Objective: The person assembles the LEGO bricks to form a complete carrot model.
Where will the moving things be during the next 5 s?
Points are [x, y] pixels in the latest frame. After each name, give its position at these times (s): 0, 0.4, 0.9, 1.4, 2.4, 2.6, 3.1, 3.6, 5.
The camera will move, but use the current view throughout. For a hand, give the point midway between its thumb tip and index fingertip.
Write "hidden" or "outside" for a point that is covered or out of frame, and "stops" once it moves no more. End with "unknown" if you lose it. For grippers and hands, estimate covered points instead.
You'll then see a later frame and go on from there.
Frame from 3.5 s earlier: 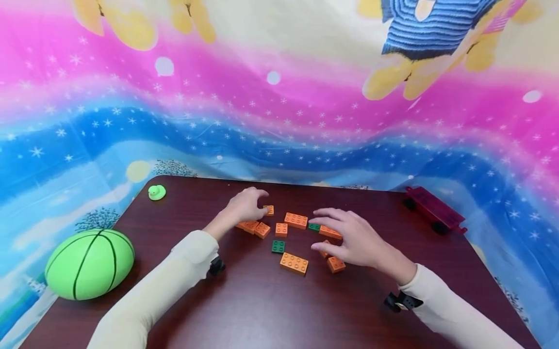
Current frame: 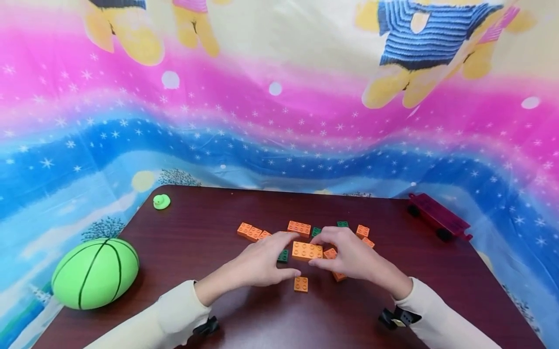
long light-orange brick: [307, 251] [303, 263] [302, 277] stops
left hand: [296, 251] [298, 268] [293, 283] [289, 287] stops
right hand: [305, 256] [299, 268] [298, 282] stops

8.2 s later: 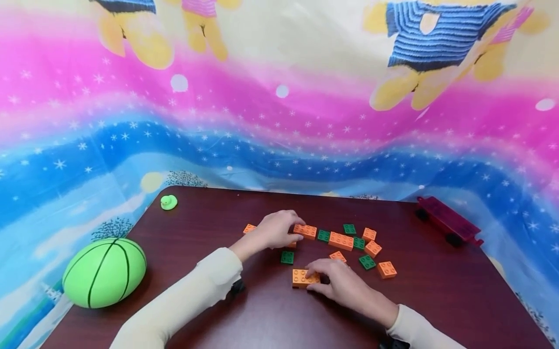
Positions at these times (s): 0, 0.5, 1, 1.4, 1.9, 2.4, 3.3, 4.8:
long orange brick: [305, 231] [307, 232] [308, 223] [294, 239] [290, 264] [292, 274] stops
left hand: [300, 233] [304, 232] [308, 223] [296, 242] [294, 267] [296, 276] stops

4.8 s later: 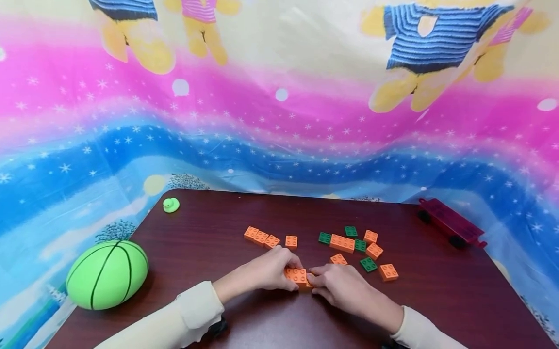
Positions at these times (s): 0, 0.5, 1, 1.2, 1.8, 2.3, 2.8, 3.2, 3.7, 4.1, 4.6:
long orange brick: [342, 243] [342, 243] [341, 243] [343, 238] [329, 262] [320, 280] stops
right hand: [304, 286] [331, 239] [333, 243] [334, 239] [317, 263] [307, 280] [300, 278] [300, 279] [302, 282] stops

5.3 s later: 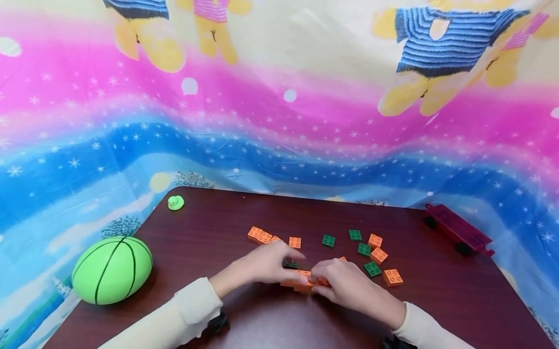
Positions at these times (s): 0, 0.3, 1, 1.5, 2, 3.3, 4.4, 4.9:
small orange square brick: [254, 233] [256, 234] [259, 237] [258, 230] [290, 262] [288, 271] stops
left hand: [301, 266] [267, 224] [257, 235] [255, 234] [289, 263] [286, 276] [290, 269] [290, 272]

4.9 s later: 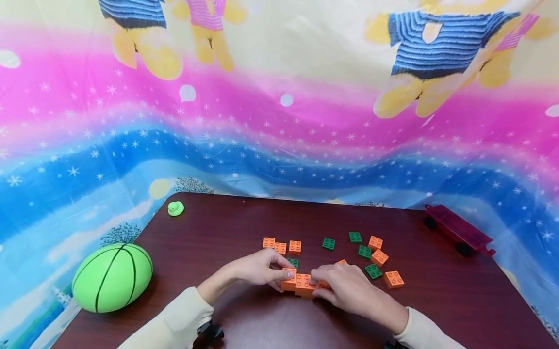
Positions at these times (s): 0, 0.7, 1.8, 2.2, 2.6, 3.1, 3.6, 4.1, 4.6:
long light-orange brick: [305, 294] [304, 293] [313, 294] stops
small orange square brick: [394, 279] [394, 279] [392, 278] [391, 277] [397, 276] [396, 267] [362, 267] [340, 277] [333, 280]
left hand: [290, 275] [291, 274] [305, 283] stops
right hand: [307, 292] [307, 292] [336, 272] [375, 272] [386, 273] [386, 270] [352, 265] [331, 278] [325, 280]

